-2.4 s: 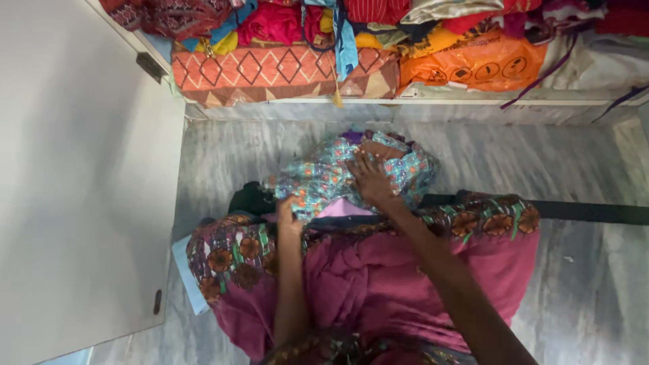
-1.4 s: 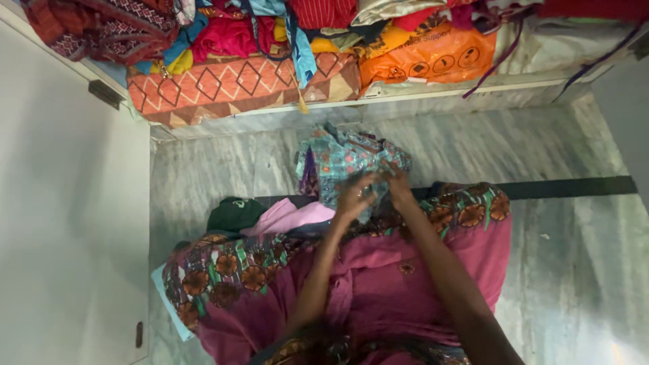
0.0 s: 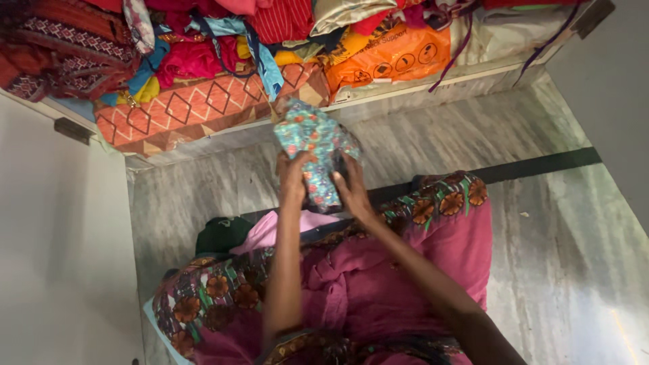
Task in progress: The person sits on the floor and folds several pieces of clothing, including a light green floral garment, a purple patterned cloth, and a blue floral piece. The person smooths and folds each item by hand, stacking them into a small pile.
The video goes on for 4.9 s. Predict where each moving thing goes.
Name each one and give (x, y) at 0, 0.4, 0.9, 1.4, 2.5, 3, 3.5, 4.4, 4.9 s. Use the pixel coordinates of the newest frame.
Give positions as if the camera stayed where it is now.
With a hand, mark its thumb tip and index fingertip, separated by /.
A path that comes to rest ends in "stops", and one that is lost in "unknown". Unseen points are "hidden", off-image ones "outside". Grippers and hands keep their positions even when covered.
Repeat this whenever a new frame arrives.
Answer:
light blue-green floral garment: (314, 147) (295, 168) (331, 159) (328, 153) (331, 158) (328, 163) (331, 169) (335, 168) (317, 180)
left hand: (310, 156)/(308, 147) (269, 168)/(264, 160) (345, 175)/(329, 154) (343, 169)/(324, 146) (330, 178)/(312, 165) (326, 174)/(309, 160) (327, 179)/(307, 162) (323, 191)/(319, 164) (308, 178)/(301, 171)
right hand: (335, 176)/(344, 155) (295, 176)/(294, 162) (348, 148)/(329, 149) (343, 145)/(345, 135) (309, 176)/(301, 155) (345, 153)/(345, 137) (356, 152)/(358, 153) (375, 147)/(365, 154) (359, 162)/(345, 171)

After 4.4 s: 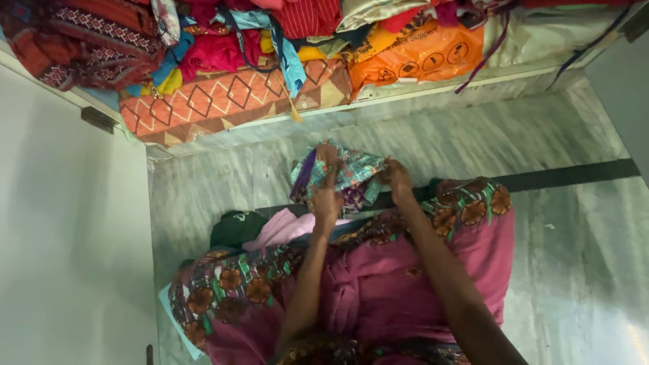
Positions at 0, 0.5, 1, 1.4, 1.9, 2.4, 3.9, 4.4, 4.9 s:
light blue-green floral garment: (347, 170) (328, 182) (333, 175) (326, 162) (332, 171) (329, 178) (350, 154) (343, 154) (343, 155)
left hand: (334, 193)/(331, 165) (320, 179)/(313, 172) (315, 171)/(309, 163) (311, 163)/(317, 155) (298, 169)/(305, 162) (292, 177)/(294, 171) (367, 176)/(355, 152) (351, 180)/(340, 157) (356, 190)/(343, 160)
right hand: (389, 150)/(378, 157) (372, 165)/(357, 173) (359, 178)/(353, 179) (367, 171)/(347, 176) (389, 164)/(362, 168) (361, 182)/(361, 175) (380, 161)/(356, 157) (335, 165)/(345, 141) (333, 176)/(338, 154)

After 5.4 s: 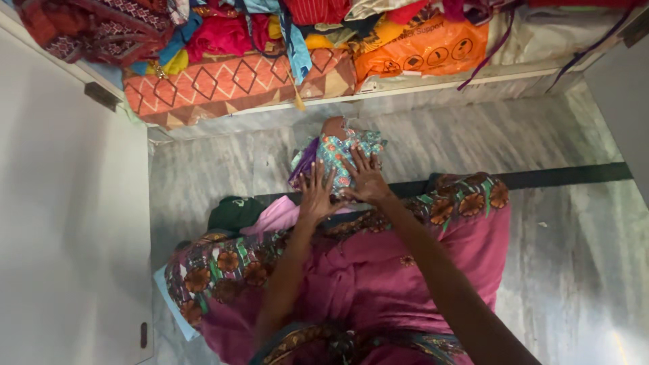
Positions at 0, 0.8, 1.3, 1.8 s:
folded purple patterned cloth pile: (305, 165) (304, 152) (306, 157) (306, 157)
light pink cloth: (278, 216) (278, 216) (278, 216) (297, 247)
left hand: (349, 203)/(333, 166) (340, 182)/(327, 151) (312, 227)/(292, 188) (284, 181)/(272, 159)
right hand: (340, 191)/(342, 155) (339, 179)/(339, 145) (374, 174)/(382, 151) (394, 162)/(398, 134)

